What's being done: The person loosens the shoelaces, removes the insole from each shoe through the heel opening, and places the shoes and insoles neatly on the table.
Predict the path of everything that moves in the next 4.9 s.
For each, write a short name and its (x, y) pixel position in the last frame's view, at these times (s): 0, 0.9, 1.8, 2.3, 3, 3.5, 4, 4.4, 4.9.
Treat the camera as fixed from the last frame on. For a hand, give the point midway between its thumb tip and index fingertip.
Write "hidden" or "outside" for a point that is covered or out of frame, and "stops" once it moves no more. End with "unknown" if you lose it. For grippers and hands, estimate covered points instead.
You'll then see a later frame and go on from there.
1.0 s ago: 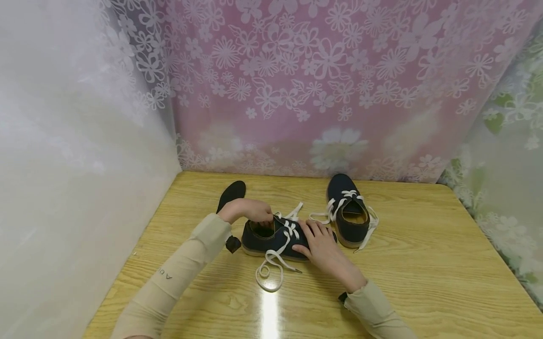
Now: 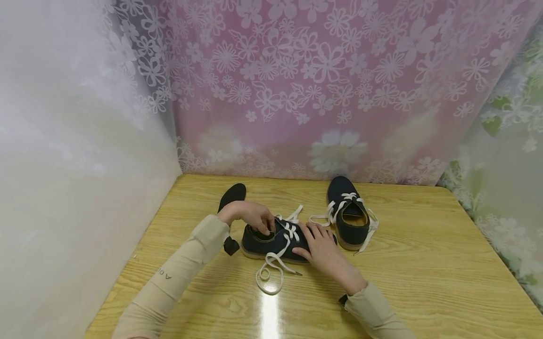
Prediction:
black insole: (266, 232) (264, 227) (259, 228) (261, 231) (257, 227) (247, 221) (236, 210) (241, 199) (244, 202)
left hand: (278, 232) (277, 217) (267, 215) (266, 233) (256, 225) (244, 219) (235, 209) (240, 201) (252, 203)

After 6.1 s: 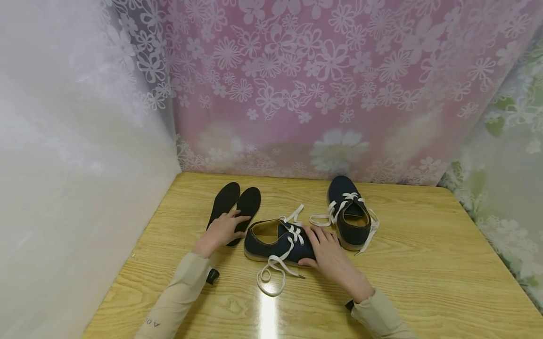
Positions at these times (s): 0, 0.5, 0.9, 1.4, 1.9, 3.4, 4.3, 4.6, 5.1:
navy sneaker with white laces: (289, 244) (289, 244) (289, 244) (289, 244) (291, 245) (294, 252) (299, 257) stops
left hand: (254, 226) (259, 220) (263, 218) (278, 208) (293, 221) (294, 230) (291, 236) (285, 237) (284, 235)
right hand: (306, 242) (306, 242) (306, 242) (296, 243) (275, 283) (309, 258) (326, 251) stops

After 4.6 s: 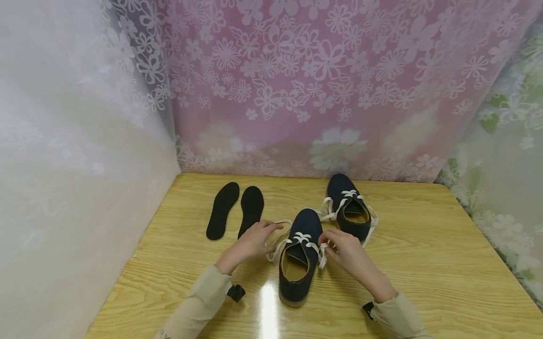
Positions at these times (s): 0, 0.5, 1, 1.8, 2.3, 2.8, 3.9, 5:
navy sneaker with white laces: (300, 254) (300, 254) (300, 254) (297, 255) (298, 255) (301, 243) (382, 219) (400, 238)
left hand: (285, 235) (284, 233) (286, 237) (288, 240) (293, 247) (296, 235) (376, 210) (407, 237)
right hand: (327, 244) (327, 244) (332, 237) (316, 240) (312, 244) (318, 234) (409, 208) (427, 228)

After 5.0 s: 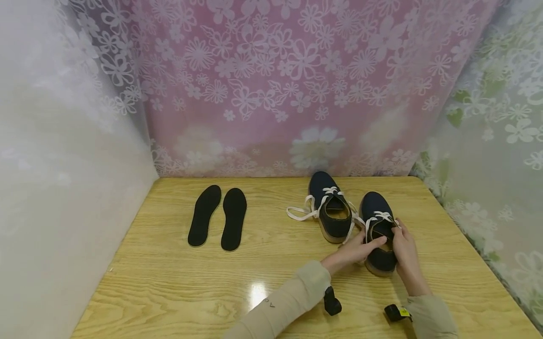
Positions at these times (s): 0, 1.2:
navy sneaker with white laces: (379, 232) (360, 204)
left hand: (385, 230) (371, 229)
right hand: (403, 220) (376, 192)

